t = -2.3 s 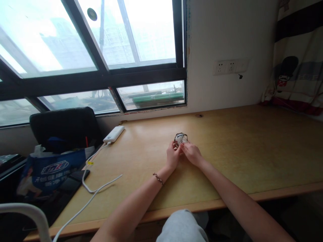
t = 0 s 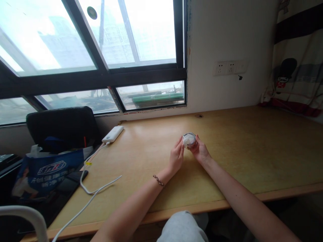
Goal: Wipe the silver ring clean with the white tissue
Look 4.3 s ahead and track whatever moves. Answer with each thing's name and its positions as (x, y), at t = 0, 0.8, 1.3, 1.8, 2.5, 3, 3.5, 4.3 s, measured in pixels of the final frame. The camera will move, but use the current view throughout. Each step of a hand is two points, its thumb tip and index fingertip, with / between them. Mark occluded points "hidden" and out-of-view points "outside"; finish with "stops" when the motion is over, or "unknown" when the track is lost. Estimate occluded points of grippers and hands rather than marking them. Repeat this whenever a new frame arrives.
clear glass ashtray: (190, 141) (186, 145) (191, 141) (191, 142) (189, 145) (187, 144) (186, 149) (187, 146)
white tissue: (187, 141) (185, 140) (193, 145) (192, 145) (185, 142) (192, 148) (181, 139) (185, 141)
left hand: (185, 146)/(186, 140) (184, 145)/(187, 137) (193, 156)/(198, 146) (189, 154)/(193, 144) (186, 150)/(185, 138) (198, 166)/(200, 149) (181, 144)/(185, 143) (182, 145)/(186, 138)
right hand: (196, 135)/(192, 137) (191, 138)/(186, 140) (198, 136)/(192, 137) (197, 137)/(193, 137) (193, 138)/(189, 139) (193, 138)/(188, 141) (190, 141)/(189, 142) (187, 142)/(189, 144)

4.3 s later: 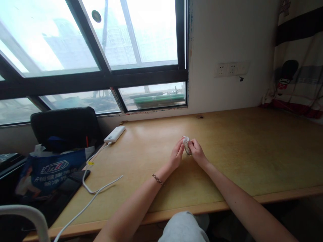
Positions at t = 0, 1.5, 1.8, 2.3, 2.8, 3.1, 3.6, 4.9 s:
white tissue: (186, 142) (183, 149) (178, 142) (180, 143) (184, 146) (181, 141) (184, 144) (188, 145)
left hand: (183, 146)/(187, 139) (184, 144)/(188, 145) (181, 144)/(182, 139) (181, 143)/(185, 141) (185, 149)/(189, 148) (186, 153)/(189, 152) (191, 153)/(194, 154) (191, 154)/(191, 148)
right hand: (189, 143)/(190, 145) (186, 148)/(187, 151) (183, 147)/(190, 136) (193, 140)/(190, 138) (191, 140)/(189, 140) (192, 140)/(188, 140) unknown

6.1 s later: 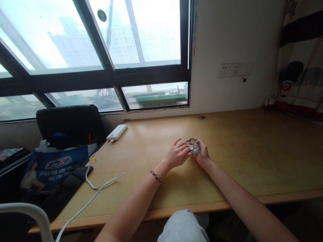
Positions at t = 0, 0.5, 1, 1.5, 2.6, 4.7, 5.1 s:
clear glass ashtray: (193, 147) (196, 146) (198, 145) (193, 149) (197, 143) (184, 141) (190, 140)
white tissue: (191, 149) (190, 140) (192, 142) (190, 146) (187, 146) hidden (183, 148)
left hand: (191, 154)/(191, 152) (191, 152)/(193, 142) (189, 150)/(193, 144) (189, 151)/(194, 145) (188, 145)/(189, 146) unknown
right hand: (198, 138)/(192, 142) (201, 138)/(194, 139) (204, 138)/(198, 139) (195, 139)/(192, 143) (205, 136)/(197, 138) (185, 148)/(181, 145) (188, 145)/(187, 145)

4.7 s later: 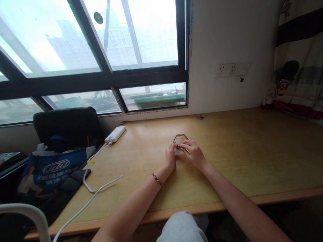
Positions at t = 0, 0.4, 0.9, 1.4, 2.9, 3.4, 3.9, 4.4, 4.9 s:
clear glass ashtray: (181, 143) (187, 141) (221, 126) (225, 126) stops
white tissue: hidden (181, 149) (183, 149) (183, 148) (189, 145) (187, 143) (186, 146) (186, 144) (190, 142)
right hand: (183, 149)/(179, 146) (186, 146)/(185, 146) (221, 130)/(221, 130) (226, 130)/(227, 129) (195, 141)/(195, 142) (194, 142)/(196, 141) (193, 142)/(194, 140) (190, 147)/(189, 143) (198, 140)/(197, 141)

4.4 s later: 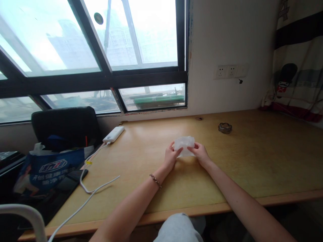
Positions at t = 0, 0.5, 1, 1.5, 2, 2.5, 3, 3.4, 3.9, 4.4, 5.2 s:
white tissue: (185, 145) (188, 143) (185, 146) (186, 147) (183, 146) (186, 150) (188, 156) (186, 149) (183, 146) (185, 148) (186, 148)
left hand: (183, 148)/(179, 142) (186, 152)/(186, 152) (185, 151)/(185, 147) (186, 152)/(188, 149) (180, 145)/(185, 147) (188, 157)/(188, 153) (186, 163)/(187, 158) (185, 157)/(184, 153) (180, 147)/(181, 147) (180, 149)/(183, 148) (178, 151)/(177, 150)
right hand: (188, 148)/(188, 144) (196, 141)/(195, 142) (188, 148)/(191, 142) (189, 147)/(191, 141) (190, 145)/(190, 139) (191, 145)/(190, 144) (184, 151)/(190, 137) (192, 141)/(191, 142) (188, 148)/(187, 149) (191, 146)/(189, 145) (195, 147)/(195, 147)

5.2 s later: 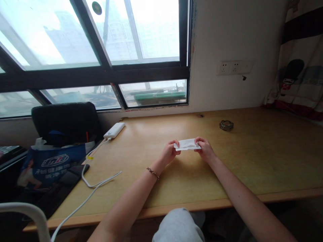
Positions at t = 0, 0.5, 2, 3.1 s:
left hand: (179, 148)/(178, 147) (178, 147)/(180, 145) (188, 150)/(190, 143) (186, 152)/(190, 149)
right hand: (196, 144)/(196, 144) (197, 144)/(199, 144) (195, 140)/(196, 138) (192, 140)/(183, 141)

